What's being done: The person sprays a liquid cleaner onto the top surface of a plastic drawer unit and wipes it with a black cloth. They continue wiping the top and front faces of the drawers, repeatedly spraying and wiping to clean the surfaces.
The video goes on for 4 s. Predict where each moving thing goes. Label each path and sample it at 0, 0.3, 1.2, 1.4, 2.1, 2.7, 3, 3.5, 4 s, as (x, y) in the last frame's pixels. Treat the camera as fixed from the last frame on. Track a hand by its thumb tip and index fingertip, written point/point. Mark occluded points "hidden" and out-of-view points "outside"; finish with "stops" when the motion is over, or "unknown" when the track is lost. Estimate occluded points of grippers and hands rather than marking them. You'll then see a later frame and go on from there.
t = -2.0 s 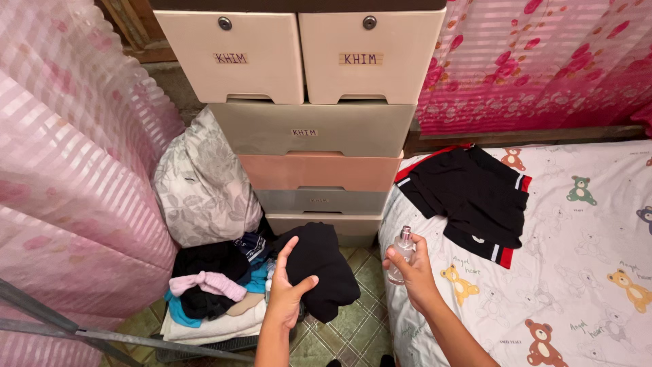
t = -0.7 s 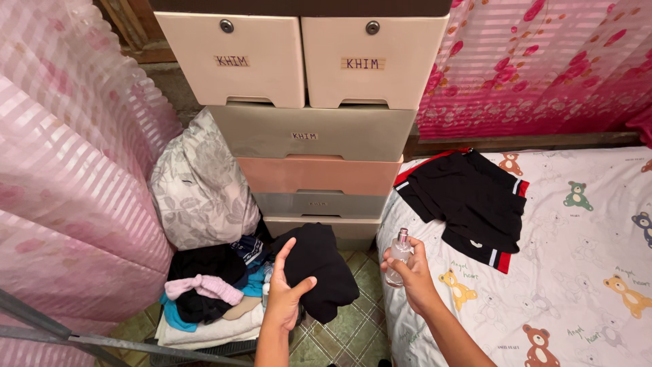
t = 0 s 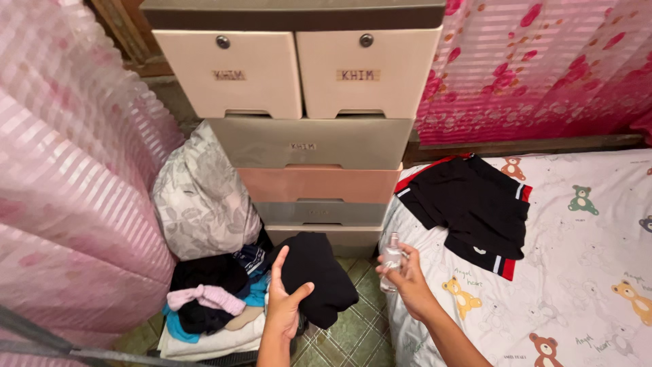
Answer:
black cloth: (316, 277) (333, 260) (337, 184) (312, 129) (261, 21) outside outside outside outside
clear glass spray bottle: (391, 263) (401, 250) (489, 125) (483, 9) outside outside outside outside outside
left hand: (313, 288)/(288, 248) (327, 269)/(293, 235) (334, 204)/(282, 149) (307, 149)/(252, 93) (257, 45)/outside outside outside outside outside
right hand: (386, 269)/(397, 246) (395, 259)/(401, 218) (484, 131)/(492, 69) (470, 1)/outside outside outside outside outside outside

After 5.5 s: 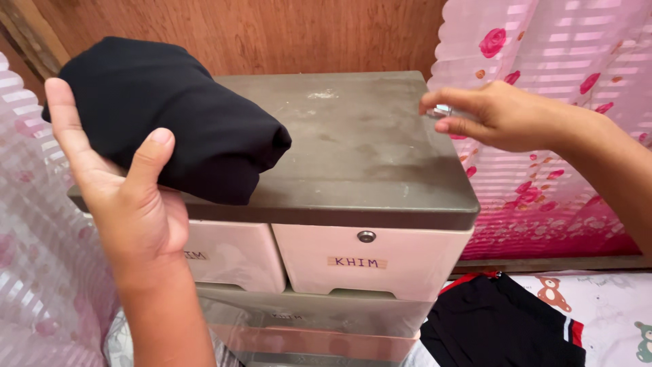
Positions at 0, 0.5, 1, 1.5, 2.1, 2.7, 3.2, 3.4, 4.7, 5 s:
black cloth: (173, 117) (235, 97) (291, 120) (251, 234) (340, 332) (473, 201) (434, 46) (401, 36) (386, 166) (402, 65)
clear glass spray bottle: (461, 114) (466, 106) (430, 164) (237, 320) (264, 360) (284, 209) (288, 128) (279, 119) (268, 133) (265, 136)
left hand: (174, 142)/(57, 77) (263, 115)/(175, 59) (322, 138)/(251, 92) (213, 296)/(226, 211) (303, 360)/(291, 245) (324, 207)/(292, 197) (298, 122)/(288, 92) (289, 108)/(269, 81) (275, 122)/(252, 97) (273, 126)/(249, 100)
right hand: (433, 130)/(423, 110) (441, 119)/(433, 96) (442, 154)/(425, 91) (310, 268)/(332, 234) (357, 288)/(321, 257) (471, 160)/(472, 149) (432, 32)/outside (407, 37)/(402, 6) (437, 166)/(397, 146) (398, 60)/(387, 40)

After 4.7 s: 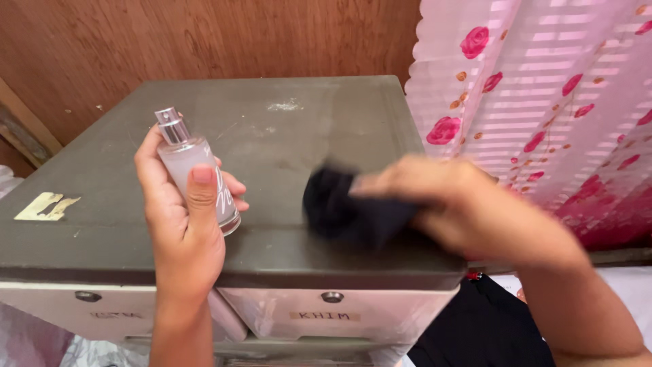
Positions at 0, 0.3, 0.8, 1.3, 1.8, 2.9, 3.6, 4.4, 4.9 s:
black cloth: (357, 209) (378, 71) (364, 120) (347, 223) (417, 216) (220, 249) (311, 176) (366, 118) (214, 180)
clear glass spray bottle: (198, 175) (193, 179) (163, 181) (81, 307) outside outside (28, 249) (49, 179) (46, 159)
left hand: (201, 166)/(176, 123) (199, 170)/(173, 126) (161, 183)/(135, 134) (50, 328)/(63, 232) outside outside outside/(3, 181) (35, 181)/(38, 127) (33, 164)/(37, 108)
right hand: (419, 209)/(370, 185) (374, 64)/(361, 40) (370, 130)/(357, 115) (356, 241)/(335, 209) (407, 210)/(406, 174) (204, 256)/(194, 232) (284, 187)/(280, 161) (349, 110)/(354, 90) (241, 180)/(209, 146)

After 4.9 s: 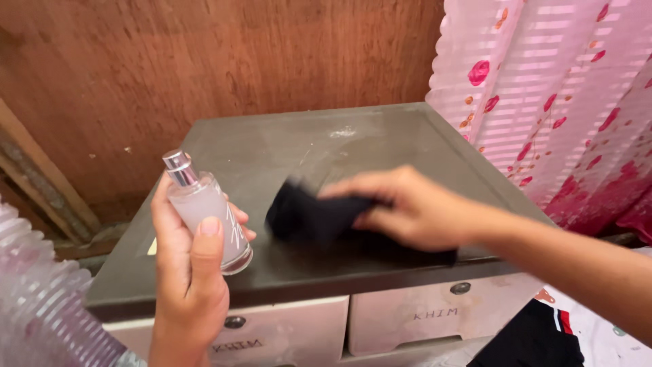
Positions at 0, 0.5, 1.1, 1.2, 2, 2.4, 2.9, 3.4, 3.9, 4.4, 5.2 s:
black cloth: (336, 219) (417, 119) (298, 167) (293, 194) (319, 178) (317, 277) outside outside (355, 240) (149, 255) (119, 352)
clear glass spray bottle: (208, 215) (177, 212) (172, 213) (167, 212) (121, 275) (67, 307) outside outside outside outside outside
left hand: (209, 221)/(189, 166) (175, 214)/(148, 165) (174, 215)/(147, 172) (168, 214)/(143, 169) (117, 284)/(102, 216) (54, 323)/(45, 229) outside/(53, 330) outside outside outside outside
right hand: (362, 217)/(331, 188) (416, 103)/(423, 98) (298, 164)/(284, 153) (301, 190)/(282, 178) (331, 190)/(301, 172) (360, 274)/(308, 246) (327, 363)/(267, 341) outside (332, 233)/(338, 217) (129, 261)/(107, 235) (124, 347)/(70, 326)

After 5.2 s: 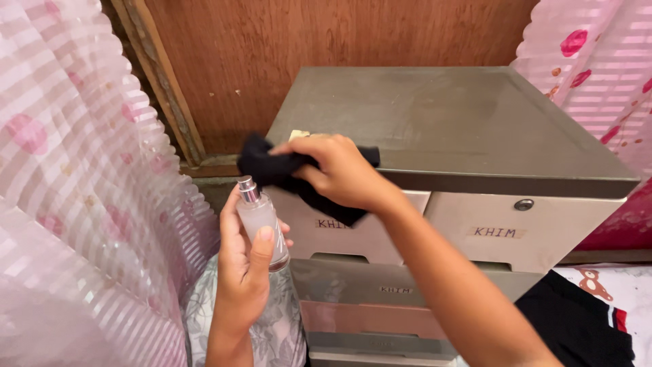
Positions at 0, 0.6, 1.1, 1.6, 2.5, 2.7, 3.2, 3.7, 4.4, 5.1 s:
black cloth: (295, 173) (531, 135) (557, 126) (552, 109) (574, 87) (559, 69) (527, 46) (505, 63) (414, 92) (481, 89)
clear glass spray bottle: (263, 224) (310, 146) (331, 123) (346, 112) hidden hidden hidden hidden hidden (314, 77)
left hand: (267, 227)/(248, 184) (325, 154)/(306, 97) (342, 113)/(343, 97) (363, 105)/(364, 90) (375, 54)/(376, 47) (380, 67)/(384, 52) (388, 50)/(388, 42) (417, 48)/(421, 36) (356, 70)/(359, 48) (319, 80)/(325, 53)
right hand: (297, 173)/(276, 152) (532, 116)/(520, 104) (560, 106)/(547, 93) (558, 87)/(549, 73) (585, 64)/(581, 49) (568, 45)/(563, 31) (524, 24)/(523, 15) (505, 44)/(504, 40) (394, 89)/(396, 79) (462, 94)/(473, 74)

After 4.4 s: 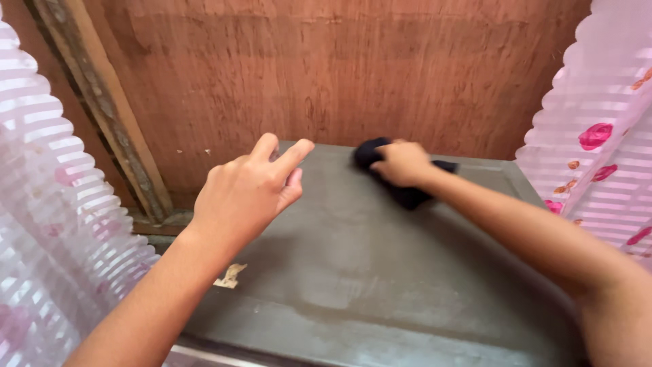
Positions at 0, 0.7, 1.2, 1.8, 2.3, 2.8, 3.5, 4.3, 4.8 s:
black cloth: (397, 173) (480, 179) (295, 246) (509, 172) (445, 143) (438, 169) (307, 182) (283, 161) (345, 161)
clear glass spray bottle: hidden (221, 190) (216, 184) (213, 188) (213, 177) (211, 184) (206, 188) (193, 194) (196, 192)
left hand: (297, 173)/(303, 146) (230, 193)/(241, 158) (228, 185)/(237, 153) (220, 190)/(230, 156) (220, 178)/(230, 146) (221, 182)/(225, 150) (222, 188)/(221, 154) (218, 191)/(208, 157) (211, 190)/(202, 156)
right hand: (373, 167)/(378, 154) (455, 182)/(471, 159) (290, 261)/(266, 224) (496, 163)/(509, 161) (442, 132)/(445, 120) (423, 162)/(428, 146) (305, 171)/(289, 154) (270, 159)/(261, 147) (336, 150)/(325, 135)

